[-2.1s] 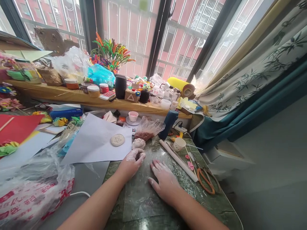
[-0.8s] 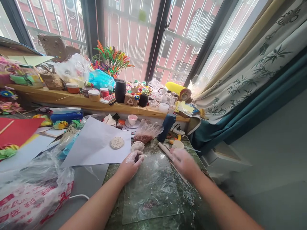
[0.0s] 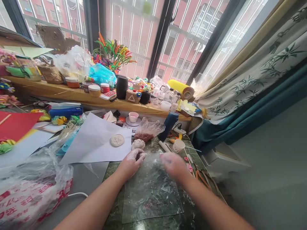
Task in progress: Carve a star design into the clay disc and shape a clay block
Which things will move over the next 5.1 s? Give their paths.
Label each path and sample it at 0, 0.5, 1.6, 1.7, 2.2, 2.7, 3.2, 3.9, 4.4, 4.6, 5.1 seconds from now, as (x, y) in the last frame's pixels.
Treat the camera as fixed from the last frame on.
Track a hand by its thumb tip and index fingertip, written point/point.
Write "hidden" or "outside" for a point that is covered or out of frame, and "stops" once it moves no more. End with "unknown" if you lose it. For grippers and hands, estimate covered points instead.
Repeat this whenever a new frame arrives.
small off-white clay block: hidden hidden hidden hidden (154, 170) (154, 170) (163, 177) (161, 167) (156, 171) (153, 169) (152, 171)
left hand: (144, 156)/(144, 155) (144, 156)/(143, 154) (138, 149)/(139, 148) (139, 150)/(139, 149) (138, 151)/(138, 148) (140, 146)/(141, 138) (168, 184)/(167, 173) (141, 142)/(143, 149) (142, 144)/(143, 142) (143, 147)/(145, 143) (141, 149)/(140, 136)
right hand: (161, 161)/(158, 158) (147, 192)/(143, 174) unknown

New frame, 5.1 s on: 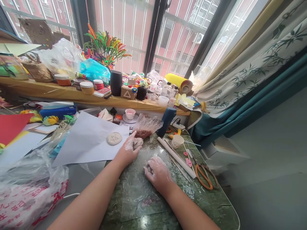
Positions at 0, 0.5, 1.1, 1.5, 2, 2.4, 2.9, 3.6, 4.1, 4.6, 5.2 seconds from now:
small off-white clay block: (150, 169) (165, 166) (166, 172) (156, 162) (154, 160) (151, 158) (152, 161) (154, 165) (160, 167) (166, 170) (156, 168)
left hand: (139, 146)/(138, 133) (132, 139)/(133, 137) (143, 148)/(146, 148) (159, 175)/(158, 151) (152, 154)/(152, 145) (157, 169)/(157, 150) (157, 173)/(163, 159) (160, 168)/(162, 158) (155, 158)/(150, 164) (142, 149)/(149, 146) (135, 138)/(137, 143)
right hand: (145, 168)/(146, 169) (154, 166)/(161, 166) (163, 161)/(166, 172) (170, 153)/(156, 154) (151, 165)/(149, 167) (155, 179)/(149, 169) (159, 163)/(152, 166) (158, 159)/(157, 171) (162, 160)/(157, 162) (164, 153)/(163, 159) (155, 157)/(156, 156)

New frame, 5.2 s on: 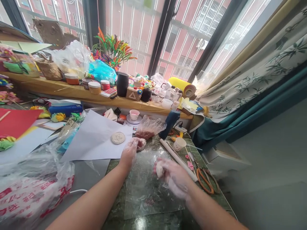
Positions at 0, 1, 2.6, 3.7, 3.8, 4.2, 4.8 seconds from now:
small off-white clay block: (160, 169) (145, 156) hidden (207, 140) (180, 152) (152, 168) (152, 167)
left hand: (139, 138)/(141, 143) (142, 141)/(142, 147) (144, 143)/(144, 147) stops
right hand: (159, 157)/(159, 157) (147, 161)/(145, 152) unknown

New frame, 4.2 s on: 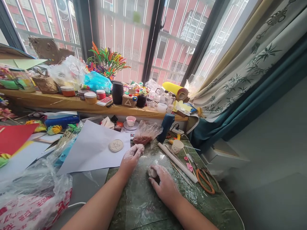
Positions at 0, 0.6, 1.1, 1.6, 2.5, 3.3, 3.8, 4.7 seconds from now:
small off-white clay block: (153, 172) (152, 172) (156, 165) (153, 171) (204, 130) (157, 167) (200, 150) (195, 143)
right hand: (152, 178)/(150, 167) (158, 176)/(156, 166) (154, 167)/(156, 159) (161, 173)/(160, 161) (194, 142)/(198, 128) (157, 170)/(159, 163) (189, 154)/(185, 149) (189, 151)/(188, 138)

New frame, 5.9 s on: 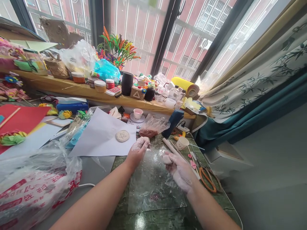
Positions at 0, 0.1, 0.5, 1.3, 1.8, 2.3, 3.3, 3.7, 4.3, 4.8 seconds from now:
small off-white clay block: (167, 159) (182, 142) (152, 171) (155, 169) (182, 143) (144, 163) (154, 165) (158, 166) (180, 146) (155, 164)
right hand: (172, 150)/(167, 150) (184, 143)/(186, 135) (156, 176)/(157, 162) (159, 175)/(159, 163) (183, 150)/(187, 138) (160, 171)/(158, 159) unknown

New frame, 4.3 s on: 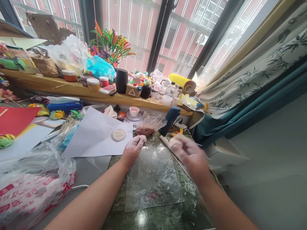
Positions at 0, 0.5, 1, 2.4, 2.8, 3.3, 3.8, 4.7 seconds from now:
small off-white clay block: (176, 144) (152, 162) (158, 158) (181, 142) (151, 165) (180, 140) (153, 163) (153, 161)
right hand: (173, 149)/(173, 141) (155, 170)/(156, 159) (158, 164)/(159, 154) (178, 149)/(179, 136) (152, 171)/(152, 157) (179, 146)/(182, 138) (154, 170)/(154, 158) (155, 167)/(156, 155)

